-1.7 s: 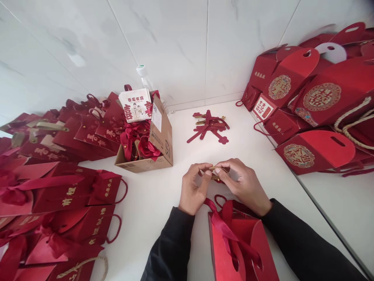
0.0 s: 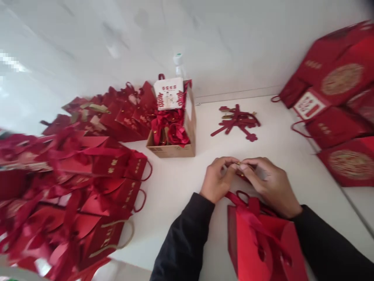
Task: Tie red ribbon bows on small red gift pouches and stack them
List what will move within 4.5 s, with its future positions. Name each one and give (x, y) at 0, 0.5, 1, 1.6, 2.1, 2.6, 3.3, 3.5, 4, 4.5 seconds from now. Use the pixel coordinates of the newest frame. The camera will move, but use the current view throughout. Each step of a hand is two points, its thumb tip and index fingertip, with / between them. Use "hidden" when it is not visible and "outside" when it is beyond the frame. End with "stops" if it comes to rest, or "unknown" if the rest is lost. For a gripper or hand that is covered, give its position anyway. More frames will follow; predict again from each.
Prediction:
small red gift box with petal flaps: (264, 244) (264, 244) (264, 244) (264, 244) (264, 244) (264, 244) (264, 244) (264, 244) (265, 249) (274, 256)
red satin ribbon: (255, 223) (255, 223) (255, 223) (255, 223) (255, 223) (255, 223) (255, 223) (255, 223) (264, 217) (272, 218)
tan leather handle strap: (238, 165) (237, 165) (237, 165) (238, 165) (238, 166) (240, 165) (247, 157) stops
left hand: (236, 166)/(242, 163) (236, 163)/(238, 163) (236, 163)/(238, 162) (236, 165)/(239, 164) (237, 164)/(239, 165) (241, 167)/(239, 164) (220, 162)/(223, 159) (216, 191)/(219, 202) (253, 231)/(258, 216) (258, 228)/(261, 228)
right hand: (244, 166)/(242, 166) (244, 164)/(241, 166) (242, 165)/(240, 166) (242, 165)/(240, 167) (244, 163)/(242, 166) (245, 165)/(242, 166) (267, 159)/(264, 147) (299, 196)/(287, 191) (292, 237)/(286, 238) (308, 241)/(295, 227)

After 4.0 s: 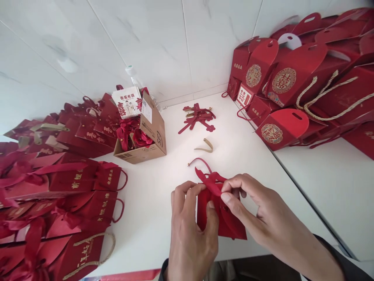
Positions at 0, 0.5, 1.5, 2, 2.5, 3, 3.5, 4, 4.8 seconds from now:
small red gift box with petal flaps: (221, 213) (224, 215) (223, 211) (229, 224) (230, 225) (231, 232) (228, 229) (230, 231) (232, 225)
red satin ribbon: (214, 188) (219, 186) (218, 187) (221, 197) (214, 198) (219, 204) (220, 208) (222, 211) (226, 212)
left hand: (207, 202)/(208, 188) (206, 196)/(209, 196) (201, 192)/(202, 194) (216, 201)/(220, 198) (211, 196)/(222, 219) (223, 206)/(227, 215) (222, 213)/(220, 218) (215, 210)/(226, 208) (215, 215)/(223, 211)
right hand: (225, 194)/(225, 197) (233, 192)/(228, 186) (230, 193)/(224, 187) (232, 206)/(218, 193) (230, 197)/(218, 190) (232, 211)/(227, 211) (232, 213)/(225, 213) (223, 207)/(223, 216) (246, 203)/(251, 211)

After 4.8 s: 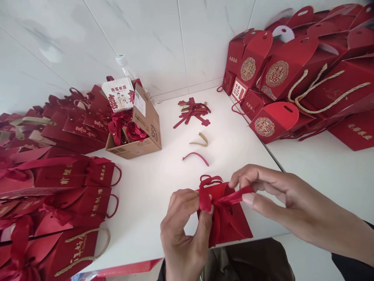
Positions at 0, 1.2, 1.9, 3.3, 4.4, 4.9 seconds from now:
red satin ribbon: (220, 202) (217, 210) (223, 209) (226, 212) (228, 210) (223, 211)
left hand: (208, 206)/(216, 200) (197, 218)/(197, 213) (188, 211)/(192, 214) (185, 204)/(188, 204) (199, 208)/(199, 214) (182, 210)/(179, 212)
right hand: (238, 192)/(243, 200) (244, 192)/(237, 187) (250, 179)/(251, 187) (248, 193)/(241, 187) (247, 204)/(238, 193) (245, 205)/(242, 209)

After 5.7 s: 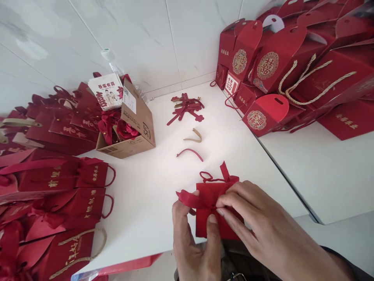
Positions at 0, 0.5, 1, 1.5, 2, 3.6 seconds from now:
red satin ribbon: (212, 205) (215, 207) (217, 208) (219, 210) (216, 203) (215, 211)
left hand: (207, 211)/(202, 199) (211, 210)/(204, 202) (206, 208)/(208, 205) (194, 204)/(196, 207) (178, 207)/(176, 209) (209, 213)/(217, 211)
right hand: (225, 205)/(220, 213) (231, 206)/(224, 213) (236, 208)/(231, 211) (238, 197)/(233, 199) (246, 195)/(246, 197) (231, 211)/(221, 210)

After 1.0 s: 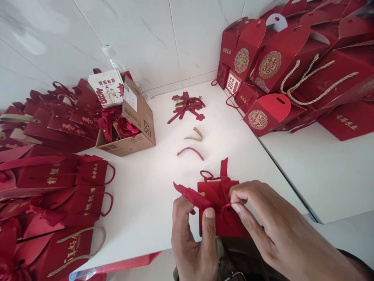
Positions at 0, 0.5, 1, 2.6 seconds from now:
left hand: (207, 206)/(209, 203) (195, 202)/(197, 205) (178, 205)/(176, 207) (210, 211)/(218, 209)
right hand: (237, 206)/(232, 209) (240, 195)/(234, 197) (247, 193)/(246, 195) (232, 209)/(223, 208)

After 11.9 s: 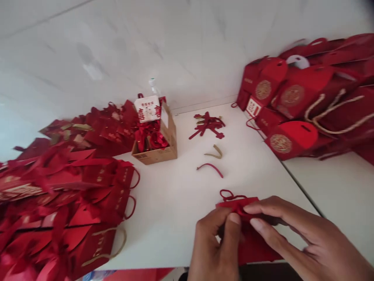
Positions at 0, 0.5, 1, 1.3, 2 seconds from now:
small red gift box with petal flaps: (247, 230) (258, 230) stops
red satin ribbon: (241, 212) (246, 213) (249, 223) stops
left hand: (237, 213)/(241, 217) (244, 220)/(242, 218) (247, 213)/(247, 215) (248, 220)/(245, 214) (247, 211)/(249, 211)

